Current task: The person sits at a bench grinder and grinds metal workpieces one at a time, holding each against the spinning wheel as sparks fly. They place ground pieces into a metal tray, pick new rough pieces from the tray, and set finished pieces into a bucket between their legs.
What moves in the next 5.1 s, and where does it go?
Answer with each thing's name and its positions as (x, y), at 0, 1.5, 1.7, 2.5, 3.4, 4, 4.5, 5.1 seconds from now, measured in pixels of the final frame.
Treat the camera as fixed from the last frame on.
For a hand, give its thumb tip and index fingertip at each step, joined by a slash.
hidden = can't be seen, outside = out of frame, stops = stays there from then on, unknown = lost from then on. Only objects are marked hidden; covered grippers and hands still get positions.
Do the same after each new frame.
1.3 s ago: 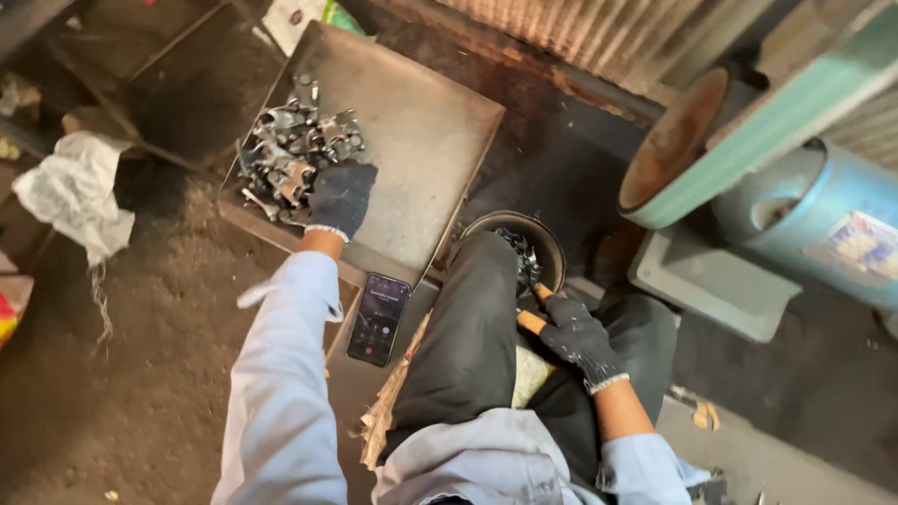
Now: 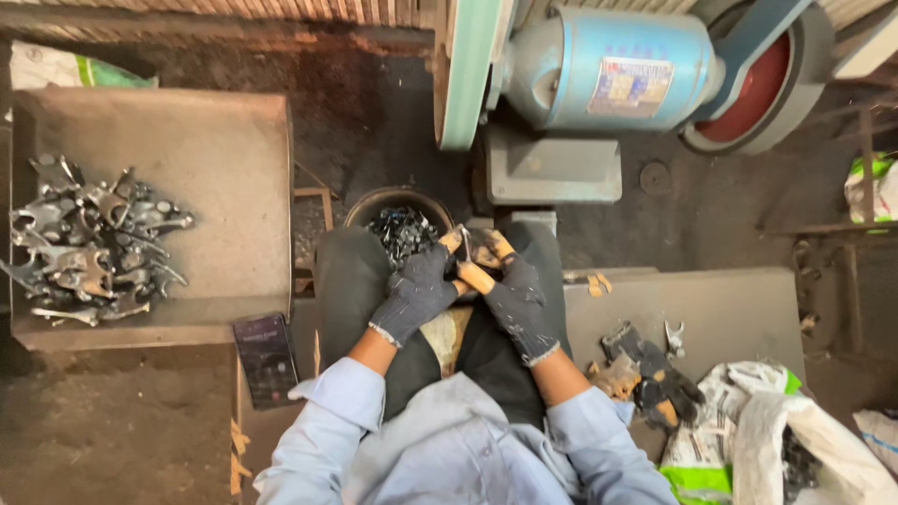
pile of metal forks: (93, 245) (93, 245) (93, 245) (93, 245) (93, 245) (93, 245) (93, 245) (112, 244)
metal fork workpiece: hidden (132, 221) (121, 201) (470, 260) (459, 170) (448, 242) hidden hidden
left hand: (472, 280)/(463, 227) (146, 251)/(135, 227) (163, 215)/(157, 207) (478, 306)/(465, 248) (466, 177)/(477, 169) (418, 232)/(389, 205) (102, 219)/(9, 225) (96, 198)/(72, 210)
right hand: (464, 271)/(477, 238) (416, 272)/(426, 243) (404, 287)/(413, 248) (469, 278)/(455, 283) (449, 180)/(443, 171) (476, 227)/(448, 239) (403, 275)/(402, 256) (402, 275)/(392, 255)

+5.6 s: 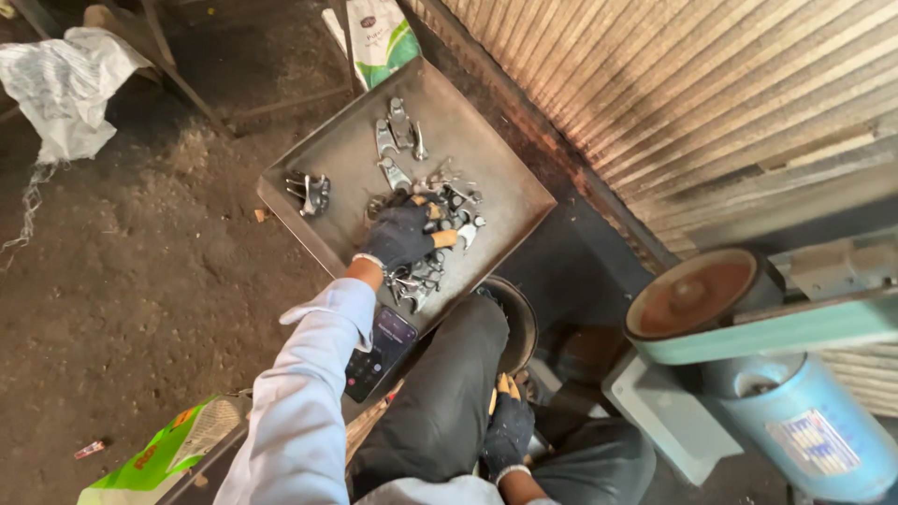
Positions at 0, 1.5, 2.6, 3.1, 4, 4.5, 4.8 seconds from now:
pile of metal forks: (425, 236) (436, 252) (432, 258) (432, 246) (434, 262) stops
small clump of metal forks: (309, 194) (309, 194) (366, 202) hidden hidden hidden hidden
small bunch of metal forks: (397, 140) (397, 140) (397, 140) (397, 140) (394, 163) hidden hidden
left hand: (455, 239)/(438, 212) (482, 260)/(484, 225) (383, 212)/(378, 192) (495, 259)/(499, 230) (425, 167)/(420, 149) (459, 229)/(457, 206) (475, 235)/(481, 217)
right hand: (483, 398)/(504, 368) (496, 382)/(497, 363) (496, 391)/(504, 366) (497, 392)/(503, 370) (482, 402)/(503, 377) (482, 390)/(501, 369) (488, 383)/(505, 365)

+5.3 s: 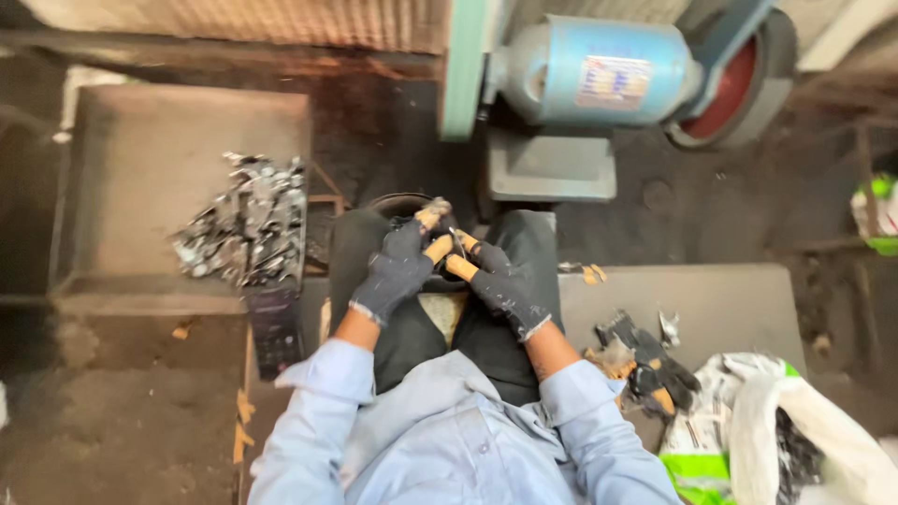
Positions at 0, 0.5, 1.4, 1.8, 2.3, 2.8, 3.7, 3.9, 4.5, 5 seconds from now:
metal fork workpiece: (446, 229) (473, 235) (466, 197) hidden hidden hidden hidden hidden hidden hidden
metal fork workpiece: hidden hidden hidden hidden (307, 152) (457, 236) (460, 175) (460, 178) (446, 202) hidden
left hand: (451, 247)/(441, 208) (474, 273)/(471, 223) (470, 224)/(478, 184) (372, 198)/(359, 183) (291, 170)/(280, 157) (469, 282)/(451, 227) (462, 153)/(470, 160) (470, 192)/(476, 180) (442, 243)/(436, 192) (231, 163)/(227, 151)
right hand: (451, 261)/(445, 234) (474, 263)/(489, 219) (456, 234)/(475, 176) (450, 235)/(458, 208) (409, 268)/(410, 234) (464, 247)/(464, 234) (447, 194)/(445, 192) (449, 196)/(454, 182) (447, 225)/(469, 191) (417, 258)/(430, 233)

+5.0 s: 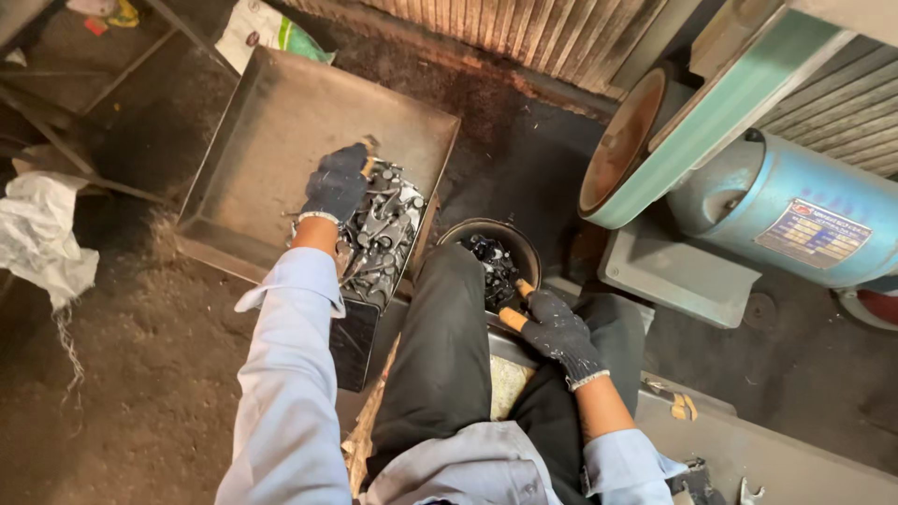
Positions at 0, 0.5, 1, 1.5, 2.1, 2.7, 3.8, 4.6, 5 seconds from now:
metal fork workpiece: (368, 151) (534, 282) (585, 314) (584, 301) (583, 247) hidden hidden hidden hidden
metal fork workpiece: hidden hidden hidden hidden hidden hidden (567, 318) (577, 249) (562, 271)
left hand: (366, 159)/(366, 144) (526, 280)/(528, 263) (567, 350)/(581, 288) (581, 337)/(586, 289) (585, 255)/(594, 252) (406, 164)/(413, 132) (550, 350)/(551, 315) (580, 250)/(593, 251) (553, 301)/(552, 237)
right hand: (508, 318)/(527, 292) (532, 318)/(538, 286) (584, 341)/(618, 304) (589, 343)/(607, 292) (577, 253)/(570, 246) (523, 326)/(537, 296) (554, 340)/(586, 307) (564, 260)/(565, 248) (576, 290)/(590, 260)

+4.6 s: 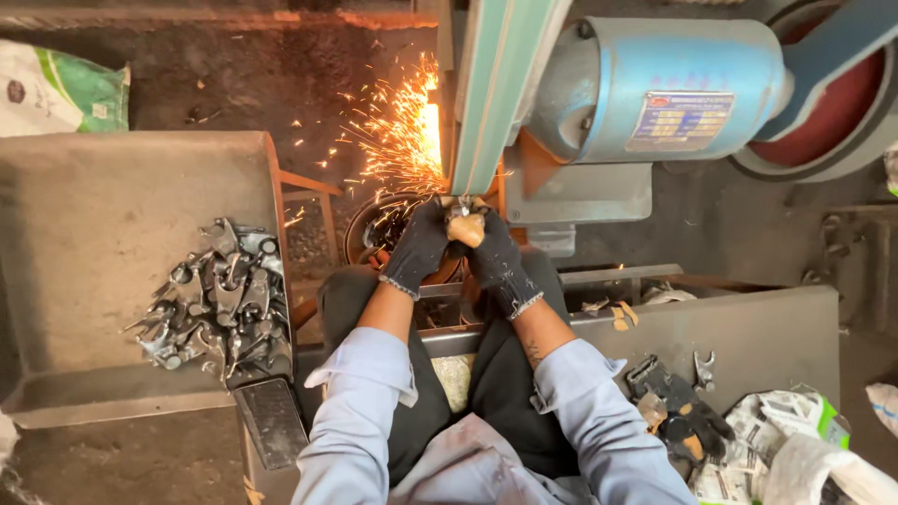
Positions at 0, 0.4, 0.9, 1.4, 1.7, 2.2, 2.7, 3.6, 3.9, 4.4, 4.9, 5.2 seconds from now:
metal fork workpiece: (464, 206) (451, 248) hidden hidden hidden hidden hidden hidden hidden hidden hidden hidden
metal fork workpiece: hidden hidden (203, 197) (440, 267) (491, 302) (469, 209) (478, 250) hidden hidden hidden hidden hidden
metal fork workpiece: hidden hidden hidden hidden hidden hidden hidden (257, 234) (436, 276) (477, 232) (471, 228) (454, 244)
left hand: (465, 210)/(480, 203) (454, 283)/(424, 217) (226, 204)/(199, 185) (459, 295)/(440, 254) (504, 346)/(492, 286) (481, 213)/(491, 212) (480, 274)/(487, 236) (269, 250)/(253, 238) (444, 299)/(428, 259) (485, 253)/(496, 233) (481, 233)/(492, 209) (466, 288)/(447, 224)
right hand: (456, 223)/(454, 207) (471, 265)/(475, 222) (420, 330)/(428, 279) (447, 303)/(444, 274) (483, 326)/(467, 317) (461, 217)/(454, 204) (473, 303)/(481, 215) (401, 328)/(409, 282) (450, 303)/(449, 271) (470, 267)/(470, 241) (461, 259)/(466, 205) (465, 269)/(482, 231)

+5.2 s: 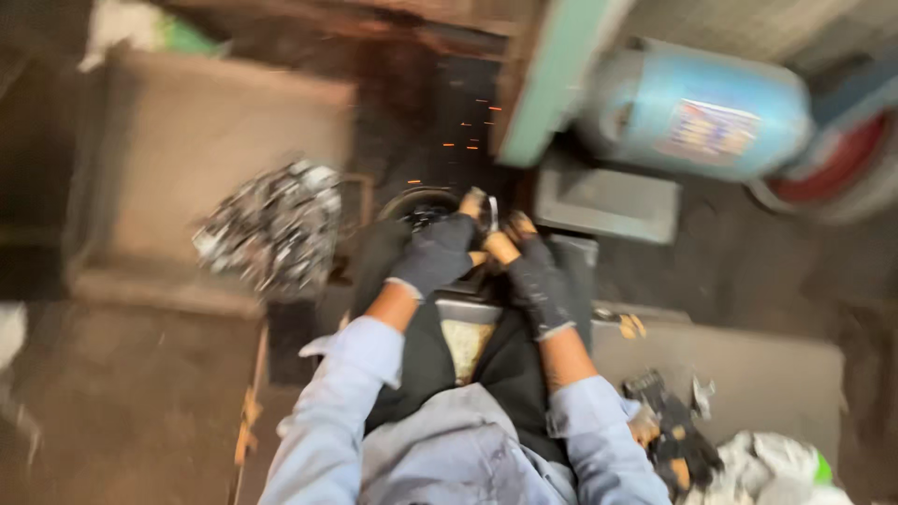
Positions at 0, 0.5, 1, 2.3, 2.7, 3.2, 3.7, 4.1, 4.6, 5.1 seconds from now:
metal fork workpiece: hidden hidden (309, 171) (510, 198) (521, 217) hidden hidden hidden hidden hidden
metal fork workpiece: hidden hidden hidden hidden hidden (243, 196) (428, 240) (511, 264) (521, 204) (514, 198)
left hand: (495, 255)/(491, 193) (339, 210)/(314, 184) (321, 190)/(322, 181) (515, 202)/(525, 199) (524, 243)/(530, 191) (279, 211)/(231, 201) (422, 244)/(416, 210) (502, 297)/(502, 250) (530, 223)/(539, 210) (518, 221)/(529, 192)
right hand: (497, 239)/(515, 216) (435, 288)/(446, 251) (445, 293)/(457, 257) (494, 215)/(494, 201) (511, 241)/(519, 201) (454, 295)/(466, 255) (447, 283)/(464, 232) (498, 281)/(519, 243) (509, 239)/(507, 201) (498, 214)/(508, 179)

